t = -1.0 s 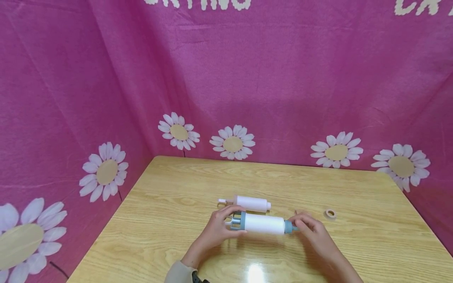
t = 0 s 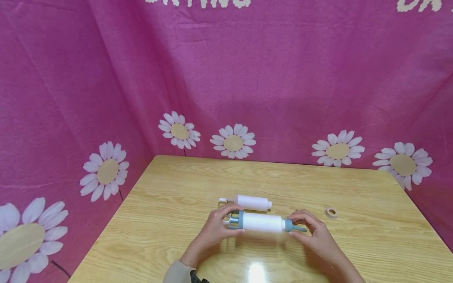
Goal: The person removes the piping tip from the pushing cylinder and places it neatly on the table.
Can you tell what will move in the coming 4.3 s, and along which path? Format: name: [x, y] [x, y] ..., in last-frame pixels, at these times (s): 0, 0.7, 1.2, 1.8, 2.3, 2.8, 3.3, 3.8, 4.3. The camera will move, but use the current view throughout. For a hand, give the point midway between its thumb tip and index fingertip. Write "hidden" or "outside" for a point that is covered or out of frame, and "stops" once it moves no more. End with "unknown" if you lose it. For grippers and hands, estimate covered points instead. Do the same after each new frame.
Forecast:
white piping cylinder with teal collar: [255, 222] [248, 225] [246, 226] [251, 227] stops
teal screw ring: [288, 225] [293, 224] [292, 225] [291, 224] [283, 224] [272, 225] [270, 225] stops
long teal piping tip: [299, 229] [303, 229] [302, 229] [300, 228] [293, 228] [281, 229] [279, 229] [276, 227] [275, 227]
left hand: [246, 216] [240, 220] [239, 222] [240, 217] [249, 216] [265, 222] [270, 223] [267, 221] [266, 221]
right hand: [289, 221] [293, 220] [292, 221] [292, 221] [284, 220] [273, 222] [271, 222] [282, 223] [280, 223]

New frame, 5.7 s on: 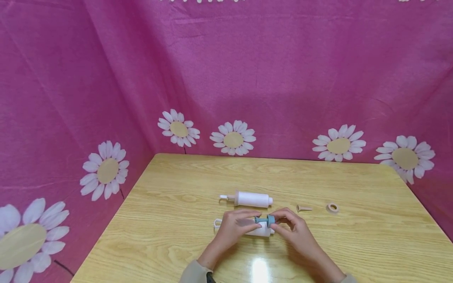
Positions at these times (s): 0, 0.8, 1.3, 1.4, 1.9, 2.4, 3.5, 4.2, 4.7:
teal screw ring: [271, 220] [281, 221] [295, 223] [298, 223] [313, 225] [329, 227] [348, 231] [351, 232] [352, 234]
long teal piping tip: [262, 220] [260, 219] [271, 220] [272, 220] [281, 222] [295, 227] [316, 231] [321, 234] [321, 234]
left hand: [262, 217] [261, 218] [270, 218] [272, 219] [281, 221] [294, 224] [314, 228] [318, 231] [319, 232]
right hand: [271, 217] [282, 217] [295, 218] [298, 218] [313, 221] [328, 223] [347, 226] stops

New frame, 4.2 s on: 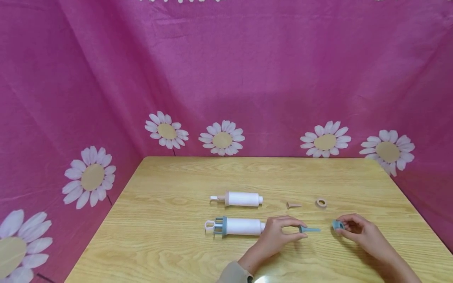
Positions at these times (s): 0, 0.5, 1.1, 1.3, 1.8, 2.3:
long teal piping tip: [309, 230] [310, 230] [308, 230] [304, 231] [300, 231] [299, 229]
left hand: [307, 227] [307, 228] [306, 229] [303, 230] [298, 230] [294, 228]

